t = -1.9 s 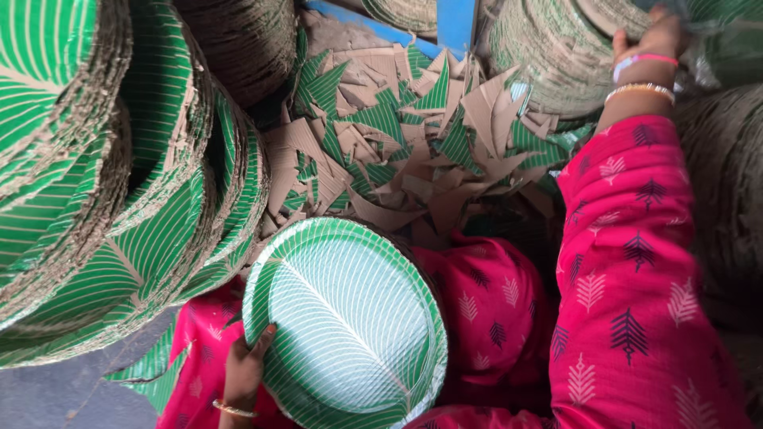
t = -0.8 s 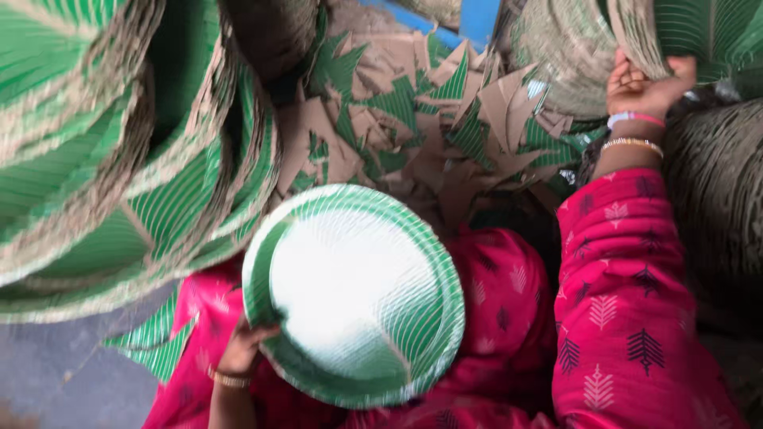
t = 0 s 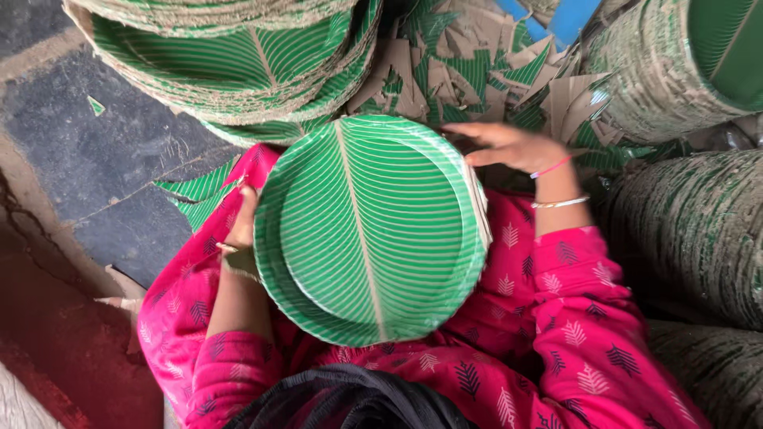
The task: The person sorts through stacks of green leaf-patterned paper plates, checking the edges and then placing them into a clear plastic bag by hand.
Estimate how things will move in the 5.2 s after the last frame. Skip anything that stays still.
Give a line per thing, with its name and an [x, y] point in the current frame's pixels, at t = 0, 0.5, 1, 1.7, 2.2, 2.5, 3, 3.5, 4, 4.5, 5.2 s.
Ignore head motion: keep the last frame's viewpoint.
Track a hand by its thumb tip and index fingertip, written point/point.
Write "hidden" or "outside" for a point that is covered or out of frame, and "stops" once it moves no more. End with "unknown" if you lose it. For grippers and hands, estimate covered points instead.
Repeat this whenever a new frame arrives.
stack of green leaf-patterned paper plates: [370, 232] [375, 240] [366, 242] [413, 202] [418, 197] [410, 197] [401, 180] [403, 177] [404, 186] [385, 197] [390, 243]
brown and green paper scrap: hidden hidden [223, 269] [116, 407] [116, 407] [116, 407] [116, 407] [237, 275] [211, 272] [211, 272] hidden
left hand: [251, 189]/[292, 187] [285, 200]/[290, 194] [203, 222]/[196, 219] [215, 190]/[220, 166] [260, 223]/[270, 229] [252, 239]/[256, 251] [29, 286]/[59, 276] [335, 290]/[314, 270] [189, 230]/[134, 204] [283, 208]/[317, 210] [293, 237]/[269, 194]
right hand: [466, 162]/[446, 128] [433, 155]/[405, 121] [410, 160]/[380, 126] [462, 130]/[440, 106] [474, 120]/[449, 85] [466, 125]/[437, 83] [469, 126]/[439, 78] [462, 124]/[450, 119] [457, 128]/[452, 133] [449, 128]/[441, 135] [470, 147]/[413, 93]

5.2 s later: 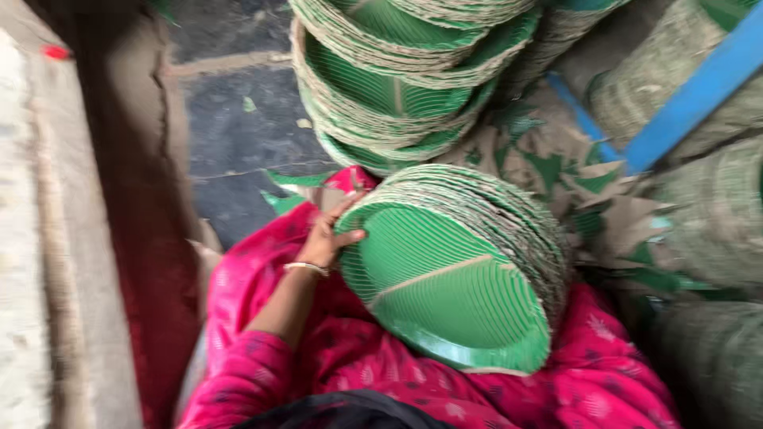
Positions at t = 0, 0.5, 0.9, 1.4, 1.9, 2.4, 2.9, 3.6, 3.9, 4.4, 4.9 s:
stack of green leaf-patterned paper plates: [451, 269] [411, 268] [425, 259] [375, 275] [424, 253] [417, 267] [418, 265] [418, 257] stops
left hand: [365, 233]/[360, 191] [357, 201]/[365, 199] [367, 197]/[379, 197] [362, 182]/[380, 184] [360, 179]/[379, 182] [363, 174]/[385, 178] [371, 175]/[392, 179] [379, 177]/[400, 180] [385, 178]/[404, 182] stops
right hand: [561, 208]/[521, 155] [506, 200]/[474, 162] [513, 164]/[478, 137] [505, 178]/[460, 155] [500, 146]/[442, 126] [491, 160]/[421, 150] [545, 185]/[467, 160] [521, 217]/[457, 186] [504, 216]/[445, 186] [477, 237]/[437, 196] [477, 225]/[463, 198]

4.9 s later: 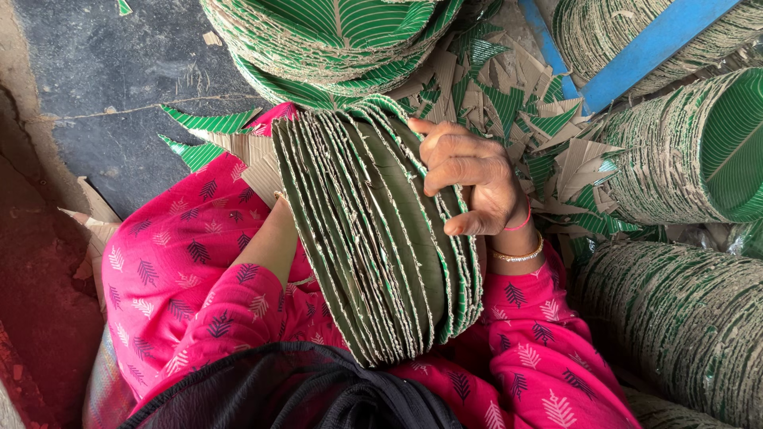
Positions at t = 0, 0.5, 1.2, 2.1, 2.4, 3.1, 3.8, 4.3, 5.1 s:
stack of green leaf-patterned paper plates: [377, 232] [384, 232] [381, 233] [381, 231] [381, 232] [381, 229] [361, 207] [364, 219] [374, 218]
left hand: [336, 143]/[356, 146] [338, 145]/[357, 146] [338, 145]/[356, 147] [336, 148]/[352, 149] [332, 150]/[349, 151] [329, 155]/[343, 155] [324, 157]/[342, 160] [323, 156]/[342, 158] [315, 154]/[334, 158]
right hand: [452, 236]/[432, 193] [438, 203]/[453, 197] [443, 205]/[410, 202] [449, 220]/[423, 203] [440, 237]/[402, 200] [454, 232]/[428, 205] [437, 241]/[382, 210] [448, 278]/[392, 245] [440, 256]/[427, 236]

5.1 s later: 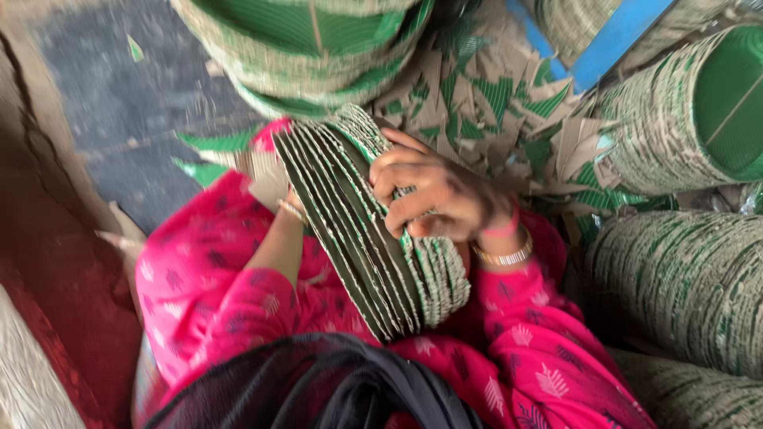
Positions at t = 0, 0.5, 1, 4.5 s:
stack of green leaf-patterned paper plates: [372, 224] [381, 230] [408, 220] [428, 240]
left hand: [318, 174]/[336, 175] [313, 178]/[333, 176] [328, 176]/[339, 168] [360, 195]/[364, 194]
right hand: [410, 244]/[405, 230] [443, 213]/[421, 171] [510, 215]/[499, 155] outside

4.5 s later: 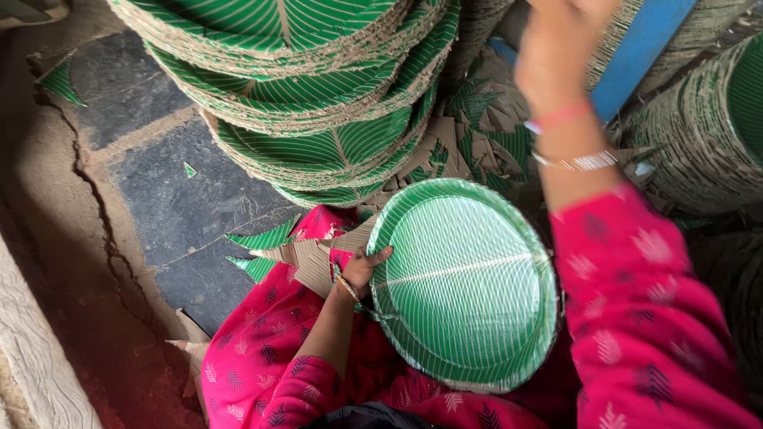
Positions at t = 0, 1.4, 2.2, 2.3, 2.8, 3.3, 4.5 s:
stack of green leaf-patterned paper plates: [465, 286] [398, 282] [385, 288] [373, 279] [422, 290] [430, 293] [426, 270]
stack of green leaf-patterned paper plates: [737, 107] [737, 107] outside outside outside [612, 115] hidden
left hand: [390, 250]/[395, 247] [359, 256]/[359, 242] [348, 257]/[351, 245] [348, 252]/[352, 240] [360, 252]/[369, 255] [360, 253]/[369, 251] [324, 255]/[339, 235]
right hand: outside/[552, 9] [692, 178]/[686, 177] outside/[753, 182] [741, 175]/[727, 193] [752, 174]/[756, 173] [647, 186]/[635, 176] [491, 184]/[479, 197]

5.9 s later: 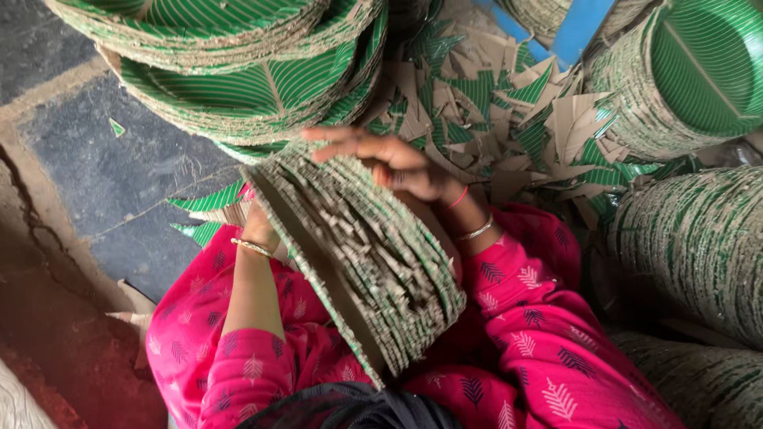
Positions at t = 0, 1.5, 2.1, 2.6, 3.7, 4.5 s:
stack of green leaf-patterned paper plates: [355, 260] [345, 259] [334, 236] [337, 235] [340, 234] [344, 233]
left hand: [280, 195]/[286, 181] [351, 272]/[345, 200] [350, 256]/[346, 190] [353, 259]/[350, 196] [347, 242]/[349, 197] [349, 246]/[350, 202]
right hand: [378, 177]/[316, 157] [359, 192]/[310, 183] [390, 190]/[346, 180] [394, 166]/[352, 165] [393, 180]/[361, 183] [425, 163]/[370, 172]

